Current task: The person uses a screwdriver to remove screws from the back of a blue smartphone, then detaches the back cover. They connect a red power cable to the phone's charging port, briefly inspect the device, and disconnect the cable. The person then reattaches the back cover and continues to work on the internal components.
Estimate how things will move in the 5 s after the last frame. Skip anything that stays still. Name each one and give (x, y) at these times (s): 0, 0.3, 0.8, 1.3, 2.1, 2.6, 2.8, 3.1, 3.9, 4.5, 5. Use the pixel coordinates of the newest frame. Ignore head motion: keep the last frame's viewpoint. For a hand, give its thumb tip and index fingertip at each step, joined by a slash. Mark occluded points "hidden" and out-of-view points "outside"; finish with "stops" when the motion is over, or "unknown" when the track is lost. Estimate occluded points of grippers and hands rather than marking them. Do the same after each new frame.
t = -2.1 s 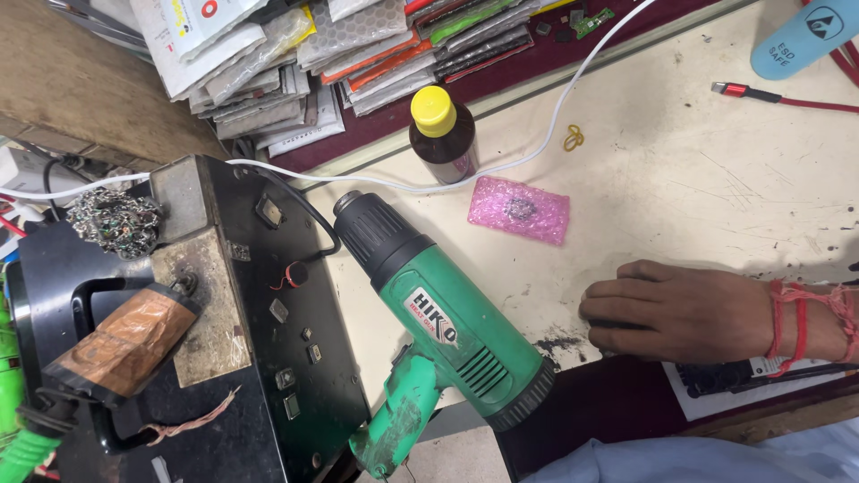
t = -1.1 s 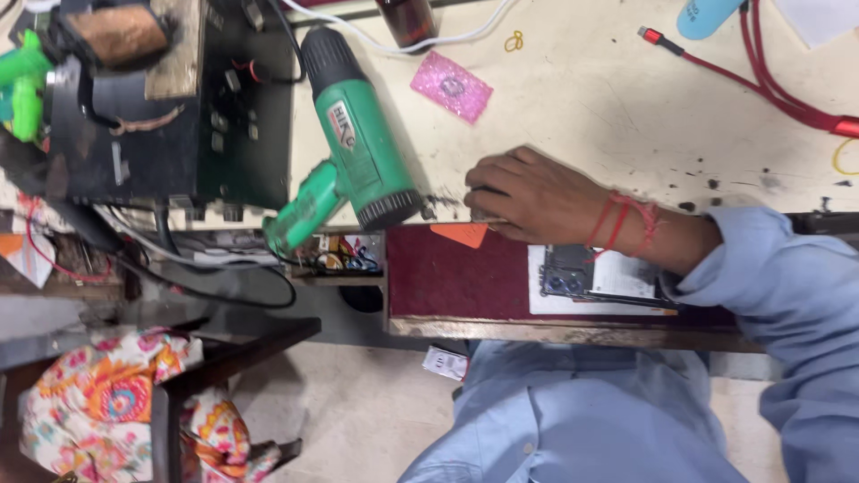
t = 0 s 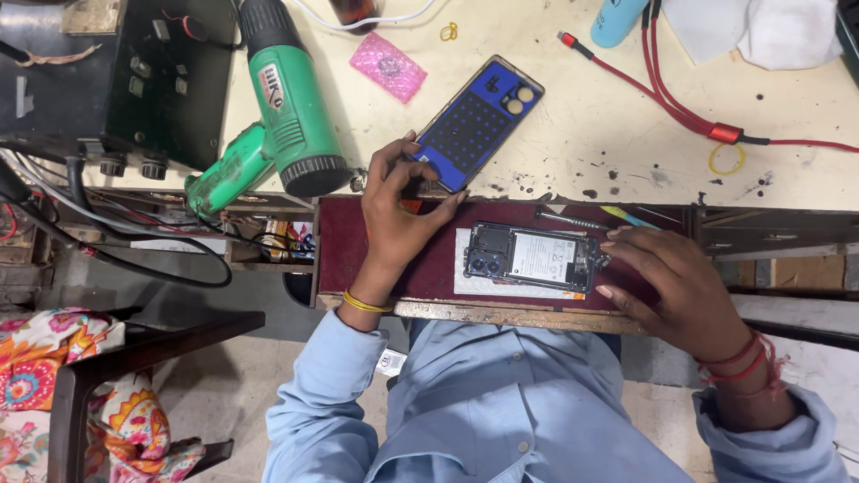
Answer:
silver precision screwdriver: (574, 221) (574, 221) (574, 221) (581, 229) (523, 271) hidden hidden hidden hidden hidden hidden
left hand: (457, 195)/(431, 182) (453, 193)/(430, 174) (462, 234)/(457, 223) (489, 288)/(495, 242) (485, 286)/(495, 271) (480, 289)/(494, 271) (472, 290)/(493, 272) stops
right hand: (604, 292)/(608, 245) (600, 281)/(605, 241) (606, 244)/(587, 219) (623, 246)/(610, 220) (520, 289)/(524, 255) (522, 303)/(513, 290) (509, 297)/(509, 276) (509, 297)/(509, 280) (514, 293)/(507, 278) (507, 295)/(501, 272) (505, 298)/(502, 272)

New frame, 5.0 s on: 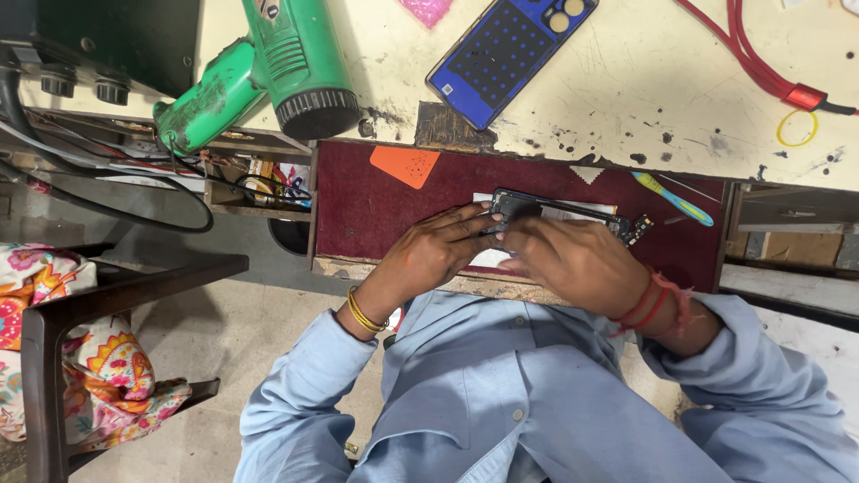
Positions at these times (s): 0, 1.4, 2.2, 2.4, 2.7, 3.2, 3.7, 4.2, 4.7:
silver precision screwdriver: hidden (630, 191) (621, 200) (607, 205) (580, 211) (568, 220) (572, 219) (570, 222) (599, 202)
left hand: (476, 257)/(499, 238) (473, 62)/(474, 62) (503, 185)/(494, 197) (504, 211)/(505, 205) (497, 209)/(505, 211) (495, 210)/(498, 222) (499, 214)/(501, 223) (498, 211)/(501, 221) (496, 212)/(505, 199)
right hand: (514, 266)/(514, 239) (617, 192)/(675, 159) (606, 204)/(661, 166) (591, 212)/(643, 172) (568, 217)/(616, 189) (554, 228)/(601, 206) (558, 225)/(605, 204) (556, 233)/(595, 211) (583, 208)/(626, 184)

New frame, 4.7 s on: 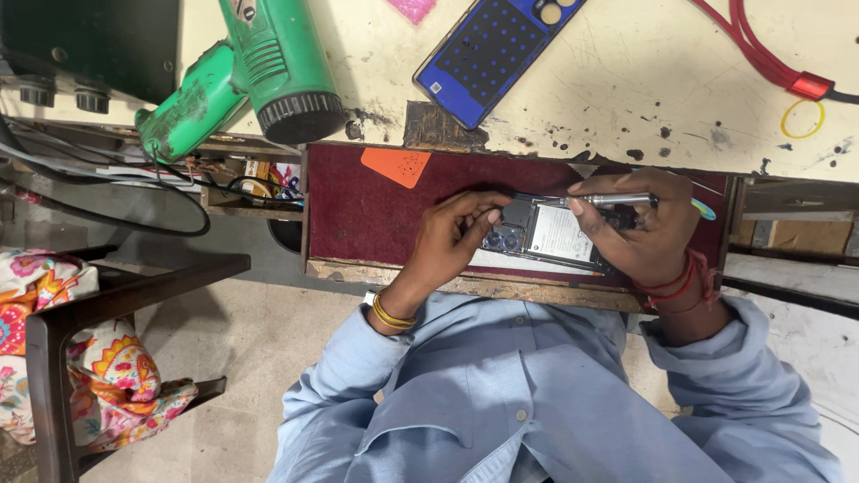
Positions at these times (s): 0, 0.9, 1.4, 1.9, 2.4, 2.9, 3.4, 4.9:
silver precision screwdriver: (595, 200) (569, 199) (566, 194) (569, 202) (556, 221) (555, 220) (555, 212) (552, 23)
left hand: (492, 210)/(500, 197) (448, 205)/(457, 175) (439, 219)/(447, 204) (458, 195)/(462, 202) (483, 199)/(487, 214) (484, 201)/(487, 216) (484, 200)/(492, 215) (468, 202)/(460, 191)
right hand: (579, 206)/(622, 181) (557, 206)/(594, 177) (563, 202)/(597, 177) (567, 210)/(606, 187) (552, 232)/(593, 213) (549, 232)/(585, 214) (551, 221)/(587, 200) (562, 18)/outside

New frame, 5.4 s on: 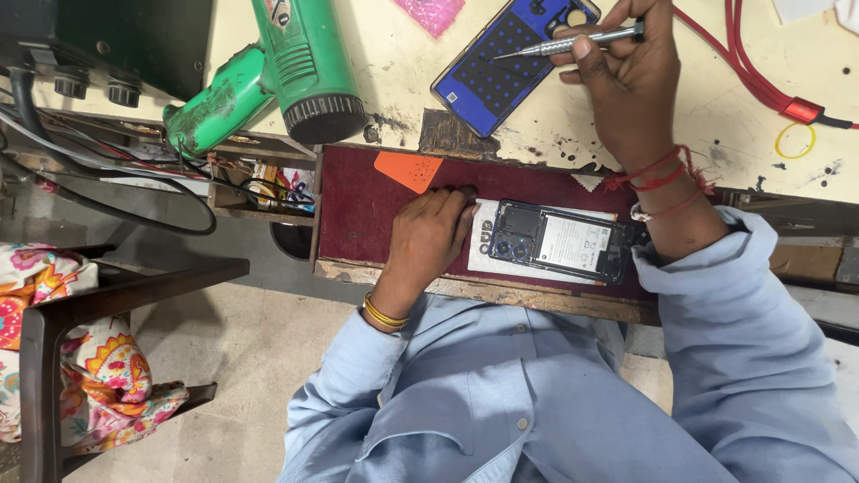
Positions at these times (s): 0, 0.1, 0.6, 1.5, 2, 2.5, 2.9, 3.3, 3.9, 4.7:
silver precision screwdriver: (568, 43) (563, 44) (658, 93) (677, 267) (680, 263) (644, 85) (567, 39) (576, 36) (594, 187) (588, 210)
left hand: (476, 208)/(471, 193) (476, 208)/(471, 193) (496, 248)/(488, 194) (494, 270)/(500, 208) (495, 269)/(500, 208) (497, 267)/(504, 206) (499, 270)/(507, 206) (498, 271)/(504, 204) (501, 216)/(512, 200) (494, 217)/(501, 234)
right hand: (583, 43)/(608, 31) (577, 43)/(601, 31) (668, 93)/(704, 83) (691, 260)/(714, 249) (694, 258)/(718, 247) (663, 82)/(698, 71) (581, 26)/(605, 20) (595, 27)/(619, 19) (612, 181)/(635, 166) (604, 210)/(627, 194)

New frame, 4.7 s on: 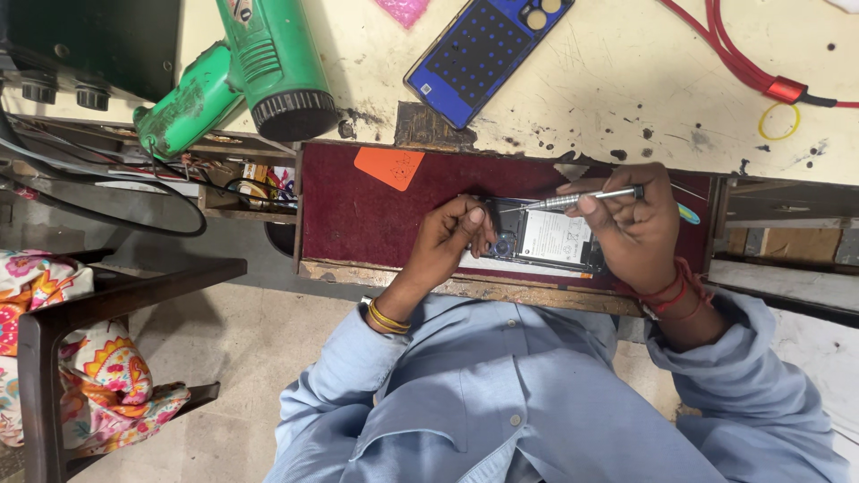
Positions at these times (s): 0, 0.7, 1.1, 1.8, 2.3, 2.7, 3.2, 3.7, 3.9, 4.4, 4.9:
silver precision screwdriver: (572, 200) (559, 213) (558, 216) (575, 202) (563, 208) hidden hidden hidden hidden hidden (552, 208)
left hand: (478, 210)/(486, 227) (483, 213)/(488, 233) (484, 213)/(489, 232) (490, 216)/(488, 196) (494, 223)/(494, 197) (495, 225)/(495, 198) (486, 189)/(486, 166) (450, 69)/(450, 65) (443, 66)/(446, 64) (478, 151)/(474, 130) (501, 275)/(509, 204)
right hand: (587, 199)/(610, 182) (570, 219)/(590, 200) (567, 224)/(590, 204) (577, 203)/(597, 185) (557, 207)/(572, 189) (543, 222)/(540, 202) (530, 213)/(536, 191) (524, 220)/(533, 196) (522, 227)/(527, 204) (523, 230)/(526, 208) (535, 222)/(548, 196)

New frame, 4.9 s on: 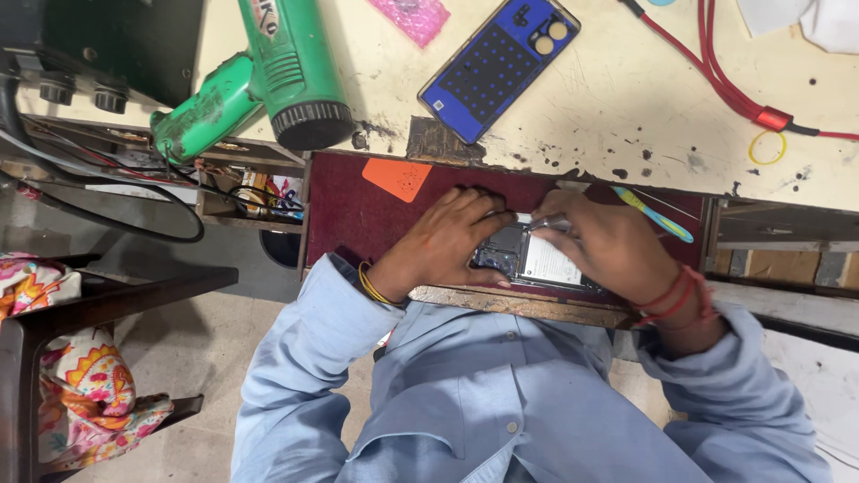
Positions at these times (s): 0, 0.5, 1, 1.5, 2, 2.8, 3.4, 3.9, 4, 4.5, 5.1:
silver precision screwdriver: (553, 224) (544, 59) (542, 64) (570, 196) (556, 217) (551, 220) (548, 223) (563, 216) (559, 217) (530, 219) hidden
left hand: (501, 288)/(510, 219) (507, 280)/(512, 215) (510, 274)/(513, 215) (487, 208)/(499, 202) (484, 219)/(493, 221) (479, 207)/(483, 233) (479, 205)/(483, 230) (475, 195)/(497, 206) (478, 195)/(488, 195) (481, 207)/(479, 199) (481, 209)/(480, 198)
right hand: (537, 237)/(549, 212) (549, 62)/(585, 38) (543, 68)/(579, 46) (574, 203)/(602, 180) (555, 226)/(579, 208) (552, 230)/(580, 212) (545, 232)/(575, 218) (562, 219)/(590, 200) (555, 220)/(578, 201) (523, 223)/(533, 201) (499, 242)/(490, 221)

